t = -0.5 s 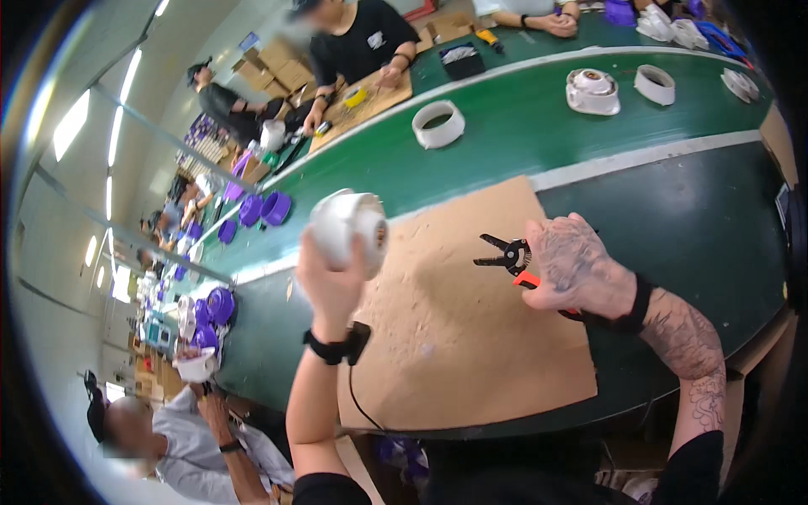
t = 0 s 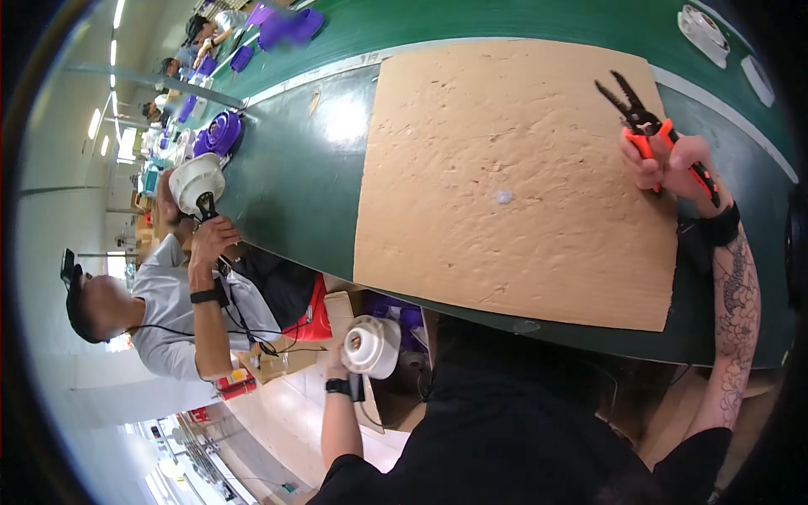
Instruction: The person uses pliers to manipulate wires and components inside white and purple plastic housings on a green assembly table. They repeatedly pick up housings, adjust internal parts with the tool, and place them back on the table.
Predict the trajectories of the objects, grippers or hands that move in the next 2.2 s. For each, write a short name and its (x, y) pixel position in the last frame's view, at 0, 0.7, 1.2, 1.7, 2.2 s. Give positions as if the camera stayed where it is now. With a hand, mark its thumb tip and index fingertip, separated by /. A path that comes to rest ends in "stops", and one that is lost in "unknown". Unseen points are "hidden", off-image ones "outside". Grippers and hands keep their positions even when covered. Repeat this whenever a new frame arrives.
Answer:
orange and black pliers: (645, 125) (671, 129) (651, 113) (631, 108) (643, 110)
left hand: (346, 330)/(357, 323) (419, 319)/(417, 318) (507, 83)/(583, 133) (554, 159)/(560, 94) (573, 36)/(567, 26)
right hand: (676, 162)/(638, 157) (694, 163)/(656, 153) (656, 131)/(632, 144) (631, 123)/(620, 138) (640, 120)/(632, 142)

